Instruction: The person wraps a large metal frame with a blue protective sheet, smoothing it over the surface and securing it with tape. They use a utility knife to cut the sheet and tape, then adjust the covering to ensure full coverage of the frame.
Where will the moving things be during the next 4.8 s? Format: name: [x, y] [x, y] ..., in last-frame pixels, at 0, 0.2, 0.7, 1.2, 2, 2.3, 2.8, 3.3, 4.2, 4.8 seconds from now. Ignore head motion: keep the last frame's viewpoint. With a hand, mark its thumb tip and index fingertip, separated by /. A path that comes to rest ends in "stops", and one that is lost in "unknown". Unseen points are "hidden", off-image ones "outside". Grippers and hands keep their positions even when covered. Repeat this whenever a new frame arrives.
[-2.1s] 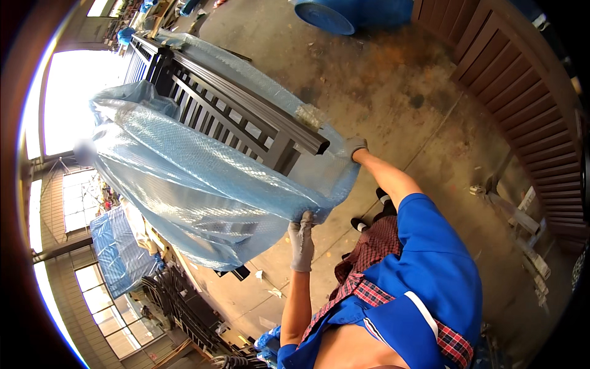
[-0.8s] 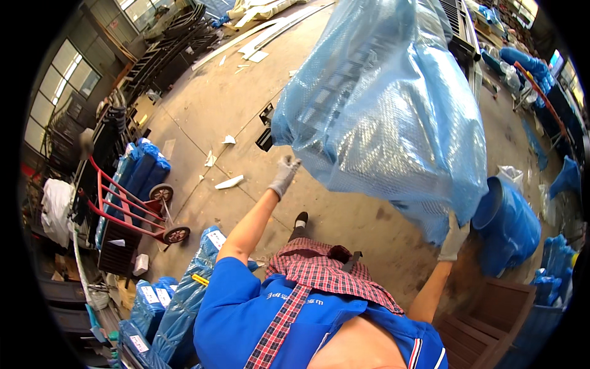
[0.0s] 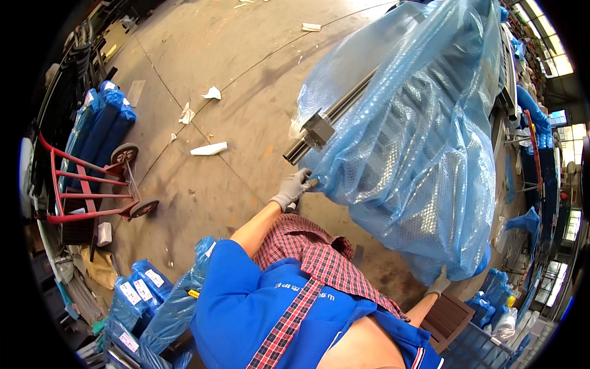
blue bubble wrap sheet: [415, 143] [410, 134] [399, 135] [401, 112] [395, 89] [395, 98] [381, 103] [398, 103] [426, 158] [437, 164]
small clear plastic bundle: [297, 127] [297, 127] [297, 127] [297, 127] [291, 94] [314, 117] hidden hidden hidden hidden
left hand: [316, 182]/[312, 177] [300, 188]/[301, 183] [273, 189]/[274, 184] [309, 188]/[304, 180] [299, 106]/[304, 105] [321, 137]/[330, 128] [269, 133]/[275, 141] [253, 144]/[252, 149] [310, 96]/[306, 92] [341, 178]/[348, 183]
right hand: [444, 264]/[447, 264] [445, 260]/[450, 261] [446, 265]/[454, 265] [414, 171]/[427, 148] [350, 159]/[346, 147] [330, 150]/[320, 138] [298, 107]/[299, 86] [298, 108]/[299, 95] [425, 264]/[432, 264] [409, 279]/[409, 278]

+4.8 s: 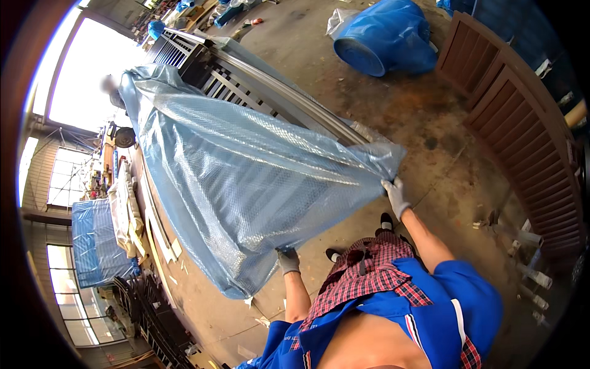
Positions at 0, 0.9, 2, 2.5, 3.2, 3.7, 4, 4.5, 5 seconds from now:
blue bubble wrap sheet: [244, 175] [239, 134] [242, 88] [224, 69] [200, 21] [190, 28] [184, 36] [180, 33] [177, 29]
left hand: [275, 247]/[280, 241] [243, 203]/[252, 205] [295, 106]/[298, 107] [314, 95]/[318, 96] [242, 24]/[229, 26] [239, 23]/[239, 24] [228, 13]/[222, 18] [202, 37]/[192, 42] [185, 29]/[185, 33]
right hand: [384, 180]/[383, 179] [381, 120]/[380, 124] [347, 67]/[347, 75] [241, 54]/[233, 72] [233, 20]/[229, 25] [191, 29]/[190, 41] [193, 26]/[191, 29] [210, 29]/[211, 32] [194, 22]/[198, 24]

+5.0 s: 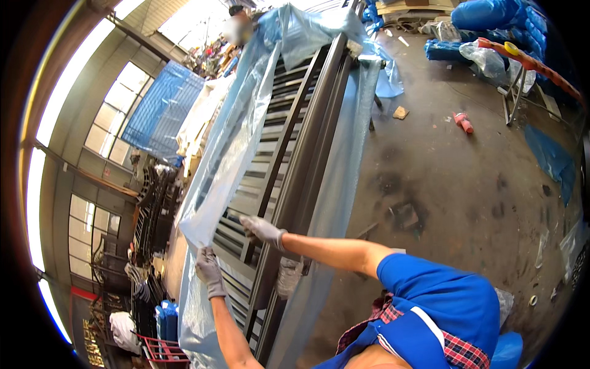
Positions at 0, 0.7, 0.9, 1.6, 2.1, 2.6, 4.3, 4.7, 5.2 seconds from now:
blue bubble wrap sheet: [226, 166] [214, 188] [233, 209] [263, 142] [301, 93] [306, 63] [316, 10] [320, 3] [333, 9]
left hand: [207, 251]/[207, 252] [236, 307]/[237, 304] [290, 296]/[291, 293] [307, 295]/[305, 294] [293, 128]/[270, 127] [325, 81]/[307, 79] [340, 18]/[337, 19] [338, 2]/[328, 1] outside
right hand: [241, 221]/[247, 232] [297, 157]/[287, 176] [303, 135]/[285, 147] [345, 138]/[344, 142] [415, 108]/[414, 110] [408, 81]/[408, 84] [352, 5]/[352, 5] outside outside

